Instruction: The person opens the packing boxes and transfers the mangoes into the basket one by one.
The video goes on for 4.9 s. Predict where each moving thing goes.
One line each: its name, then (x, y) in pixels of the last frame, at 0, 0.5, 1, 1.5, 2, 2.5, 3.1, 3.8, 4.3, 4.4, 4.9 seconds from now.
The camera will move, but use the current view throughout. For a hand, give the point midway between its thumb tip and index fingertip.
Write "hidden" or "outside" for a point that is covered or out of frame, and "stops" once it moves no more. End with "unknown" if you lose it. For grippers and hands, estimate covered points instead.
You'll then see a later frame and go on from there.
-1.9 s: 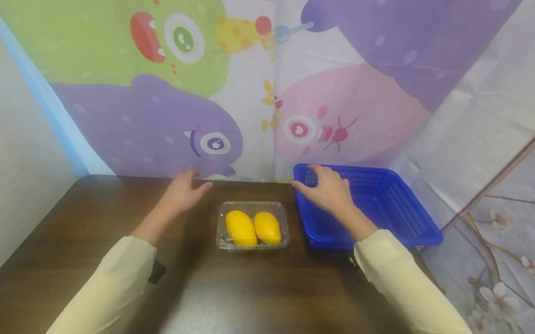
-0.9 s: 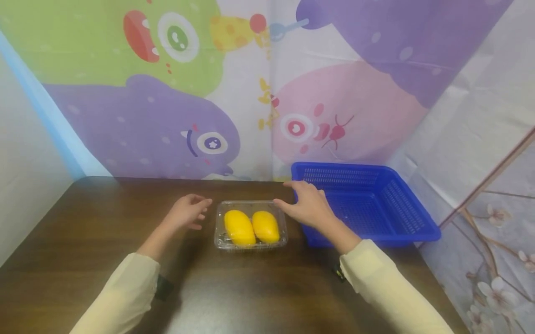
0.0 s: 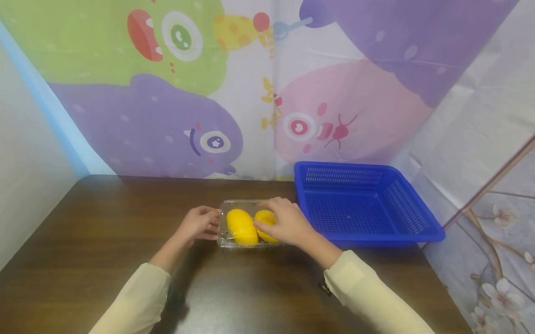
right hand: (255, 212) (239, 223) (224, 231) (225, 233) (226, 234) (231, 238) (233, 236) (264, 230) stops

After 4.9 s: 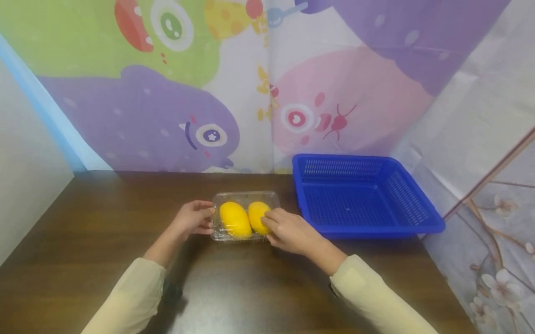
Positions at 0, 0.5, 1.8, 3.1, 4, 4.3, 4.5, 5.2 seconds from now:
left hand: (214, 205) (213, 200) (213, 180) (215, 187) (215, 191) (215, 191) (213, 192) (213, 198)
right hand: (263, 224) (270, 214) (275, 174) (274, 183) (272, 187) (271, 187) (271, 186) (267, 188)

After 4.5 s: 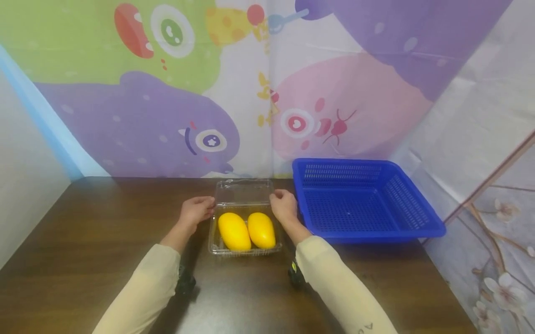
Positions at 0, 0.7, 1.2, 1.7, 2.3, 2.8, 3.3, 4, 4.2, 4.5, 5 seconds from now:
yellow mango: (262, 230) (262, 230) (262, 230) (262, 230) (262, 230) (260, 230) (257, 228) (254, 228) (254, 226) (254, 223) (257, 217)
left hand: (212, 197) (213, 203) (216, 208) stops
right hand: (271, 191) (268, 193) (264, 199) (260, 208) (253, 218) (251, 224) (250, 224) (247, 225) (247, 224) (247, 221) (251, 214)

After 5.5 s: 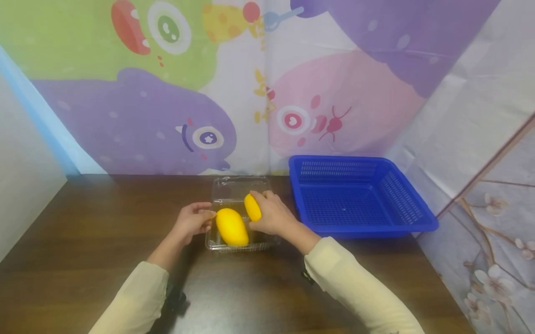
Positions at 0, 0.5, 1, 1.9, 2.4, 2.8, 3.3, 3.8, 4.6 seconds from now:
yellow mango: (256, 209) (259, 202) (269, 198) (283, 190) (291, 186) (296, 185) (307, 185) (319, 186) (334, 187)
right hand: (249, 205) (253, 200) (263, 195) (276, 188) (283, 184) (289, 182) (299, 183) (311, 183) (326, 183)

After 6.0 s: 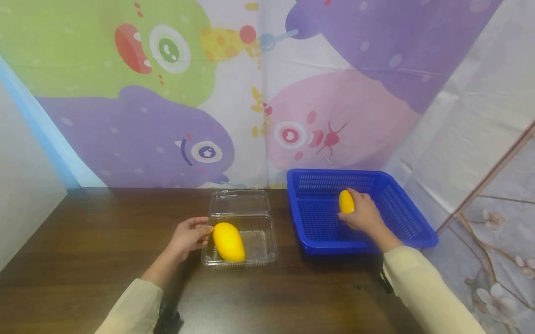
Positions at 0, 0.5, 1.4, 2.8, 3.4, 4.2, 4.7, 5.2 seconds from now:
yellow mango: (348, 203) (356, 204) (358, 206) (358, 213) (358, 215) (362, 220) stops
right hand: (338, 199) (345, 200) (347, 204) (348, 211) (345, 210) (348, 202) (344, 197) (333, 193)

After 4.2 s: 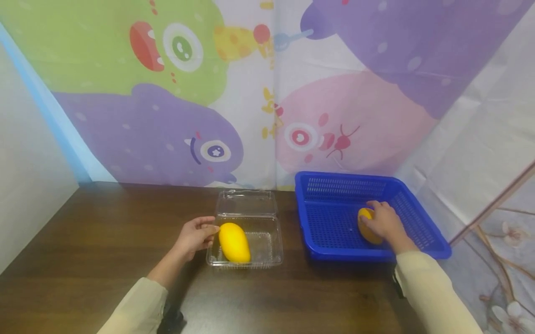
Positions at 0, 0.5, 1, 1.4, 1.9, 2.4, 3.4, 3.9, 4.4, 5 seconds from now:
right hand: (357, 207) (353, 202) (342, 197) (337, 196) (329, 198) (319, 200) (307, 203) (302, 204) (296, 205) (286, 208)

